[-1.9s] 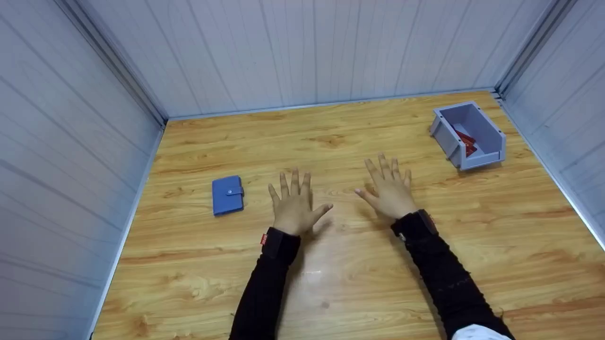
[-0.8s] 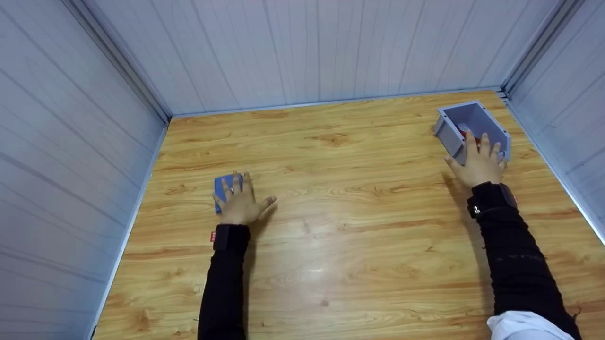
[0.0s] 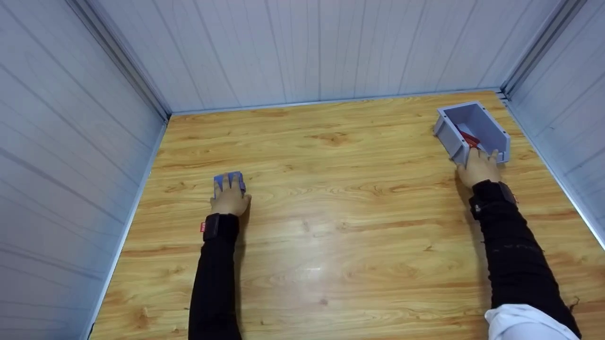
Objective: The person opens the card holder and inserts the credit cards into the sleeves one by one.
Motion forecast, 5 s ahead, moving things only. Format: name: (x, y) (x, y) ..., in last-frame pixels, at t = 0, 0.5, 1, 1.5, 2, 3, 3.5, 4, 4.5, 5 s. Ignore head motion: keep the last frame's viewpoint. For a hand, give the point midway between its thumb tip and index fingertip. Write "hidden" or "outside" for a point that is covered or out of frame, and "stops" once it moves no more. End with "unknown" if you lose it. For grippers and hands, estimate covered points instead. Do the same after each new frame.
blue card holder: (230, 189) (232, 189) (243, 190) (259, 193) (273, 197) (296, 201) (306, 204) (314, 208) (321, 210) (321, 209)
gray plastic storage bin: (473, 133) (472, 134) (465, 137) (452, 139) (442, 143) (419, 152) (414, 155) (410, 158) stops
left hand: (240, 183) (241, 184) (251, 187) (269, 191) (284, 197) (307, 204) (317, 207) (326, 212) (333, 213) (333, 213)
right hand: (462, 156) (459, 160) (450, 162) (440, 165) (431, 170) (412, 180) (406, 183) (403, 188) (402, 189) (402, 182)

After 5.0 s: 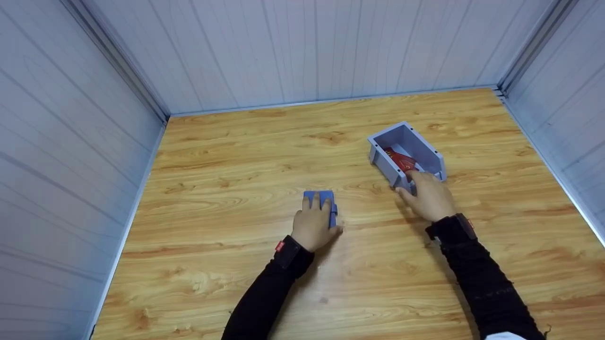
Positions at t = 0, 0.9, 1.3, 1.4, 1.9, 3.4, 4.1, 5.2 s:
left hand: (332, 211) (331, 208) (319, 206) (318, 207) (316, 207) (316, 208) (318, 208) (322, 207)
right hand: (400, 180) (357, 174) (336, 194) (333, 198) (329, 204) (325, 204) (348, 200) (350, 206)

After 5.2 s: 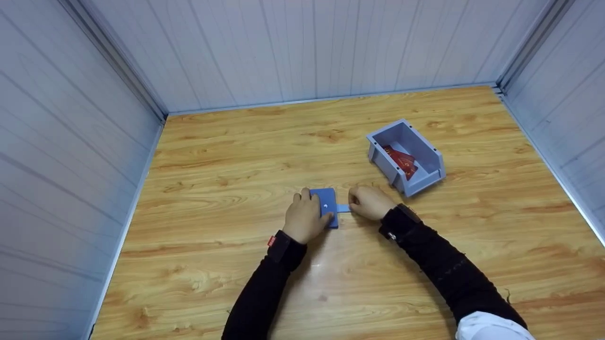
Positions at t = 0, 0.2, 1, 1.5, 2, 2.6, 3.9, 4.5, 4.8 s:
left hand: (321, 205) (325, 204) (330, 203) (333, 200) (324, 196) (298, 200) (291, 207) (309, 215) (310, 216)
right hand: (349, 204) (349, 205) (348, 206) (350, 207) (352, 206) (353, 207) (354, 206) (350, 204) (354, 188)

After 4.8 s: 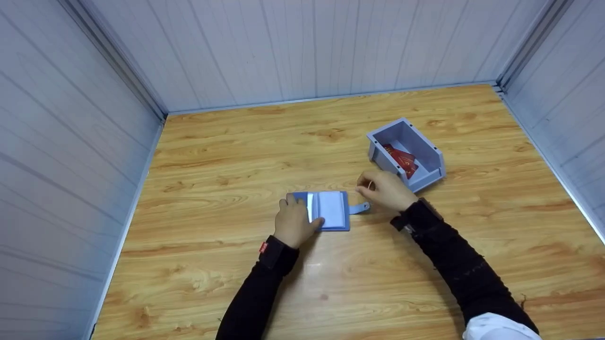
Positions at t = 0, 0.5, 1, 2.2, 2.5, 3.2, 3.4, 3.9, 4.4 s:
red VIP card: (403, 159) (403, 159) (403, 159) (390, 150) (390, 149) (392, 148) (392, 145) (380, 134) (353, 157)
right hand: (355, 187) (393, 143) (395, 148) (394, 153) (394, 154) (396, 148) (398, 141) (386, 132) (358, 155)

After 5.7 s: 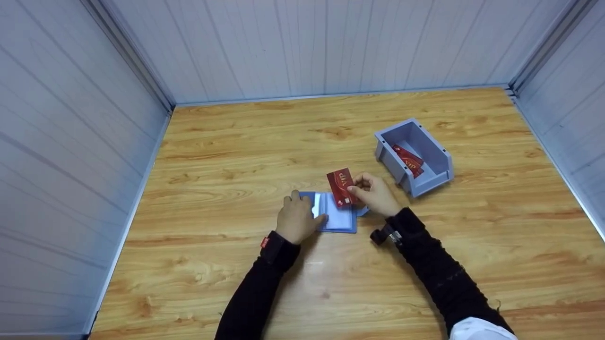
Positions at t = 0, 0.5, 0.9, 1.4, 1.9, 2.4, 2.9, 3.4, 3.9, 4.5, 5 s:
red VIP card: (342, 188) (338, 192) (336, 195) (325, 193) (315, 195) (310, 201) (317, 205) (316, 207) (320, 210) (324, 211) (328, 210)
left hand: (314, 211) (327, 194) (325, 195) (314, 192) (305, 193) (301, 198) (307, 200) (305, 203) (307, 206) (313, 206) (317, 206)
right hand: (347, 187) (343, 191) (340, 194) (343, 201) stops

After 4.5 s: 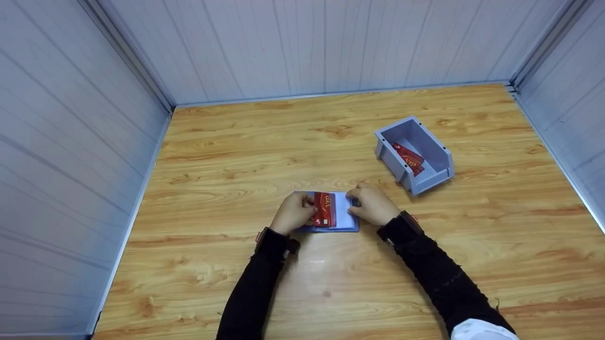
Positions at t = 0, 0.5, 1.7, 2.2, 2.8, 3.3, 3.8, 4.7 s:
red VIP card: (324, 210) (329, 209) (338, 210) stops
left hand: (313, 205) (317, 205) (324, 208) (324, 207) (332, 209) stops
right hand: (344, 202) (344, 203) (349, 203) (348, 202) (347, 202) (357, 175) (396, 135) (408, 156)

